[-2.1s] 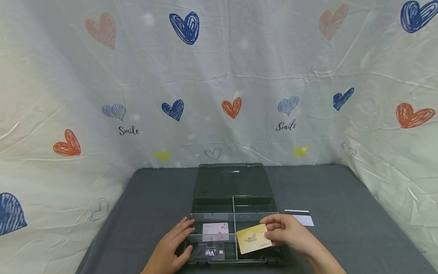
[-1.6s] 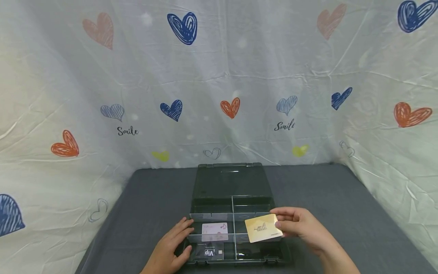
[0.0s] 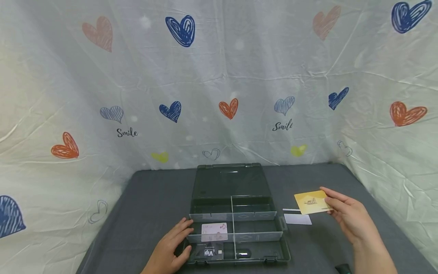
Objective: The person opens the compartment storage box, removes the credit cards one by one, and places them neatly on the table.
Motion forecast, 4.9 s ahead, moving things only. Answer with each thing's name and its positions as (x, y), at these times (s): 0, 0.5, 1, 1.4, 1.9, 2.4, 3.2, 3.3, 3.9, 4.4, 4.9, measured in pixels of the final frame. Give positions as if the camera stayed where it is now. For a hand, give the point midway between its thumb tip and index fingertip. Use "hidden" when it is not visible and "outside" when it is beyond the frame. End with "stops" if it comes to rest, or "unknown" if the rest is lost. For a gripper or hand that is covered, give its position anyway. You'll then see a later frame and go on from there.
yellow card: (313, 202) (327, 201) (332, 201) (334, 207) (330, 211) stops
right hand: (320, 193) (333, 192) (340, 195) (344, 201) (340, 207) (339, 210) (335, 201) (332, 197) (294, 196) (272, 200) (246, 207)

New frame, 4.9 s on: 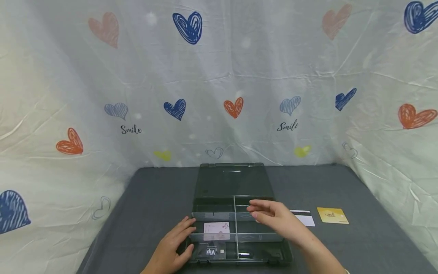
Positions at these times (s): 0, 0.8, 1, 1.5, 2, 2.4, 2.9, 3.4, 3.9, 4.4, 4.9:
pale pink patterned card: (217, 231) (217, 231) (217, 231) (213, 232) (208, 231) (205, 231) (205, 229) (200, 227) (201, 226) (208, 218) (222, 221)
right hand: (249, 208) (216, 220) (212, 222) (209, 228) (212, 229) (210, 231) (209, 224) (204, 221) (204, 221) (218, 215) (233, 217)

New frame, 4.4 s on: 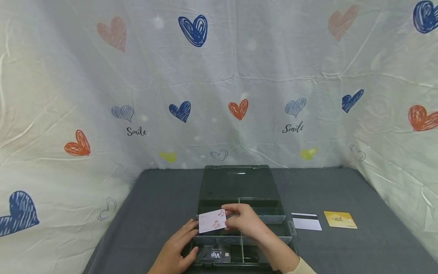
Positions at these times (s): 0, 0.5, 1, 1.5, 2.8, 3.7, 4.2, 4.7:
pale pink patterned card: (213, 221) (227, 224) (240, 228) (263, 226) (316, 239) (314, 254) stops
right hand: (222, 217) (238, 219) (251, 221) (272, 220) (322, 234) (319, 248) (317, 249) (316, 243)

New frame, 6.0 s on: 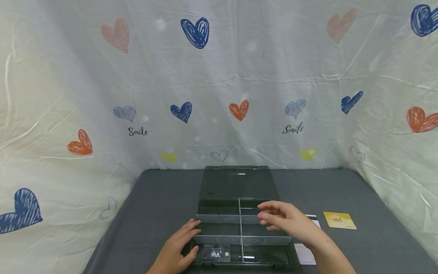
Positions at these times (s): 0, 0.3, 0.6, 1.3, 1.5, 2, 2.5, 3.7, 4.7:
black VIP card: (216, 254) (216, 254) (216, 254) (216, 254) (208, 255) (208, 255) (208, 253) (205, 249) (235, 234)
right hand: (259, 212) (241, 217) (226, 228) (205, 252) (205, 252) (216, 257) (214, 250) (209, 242) (243, 226)

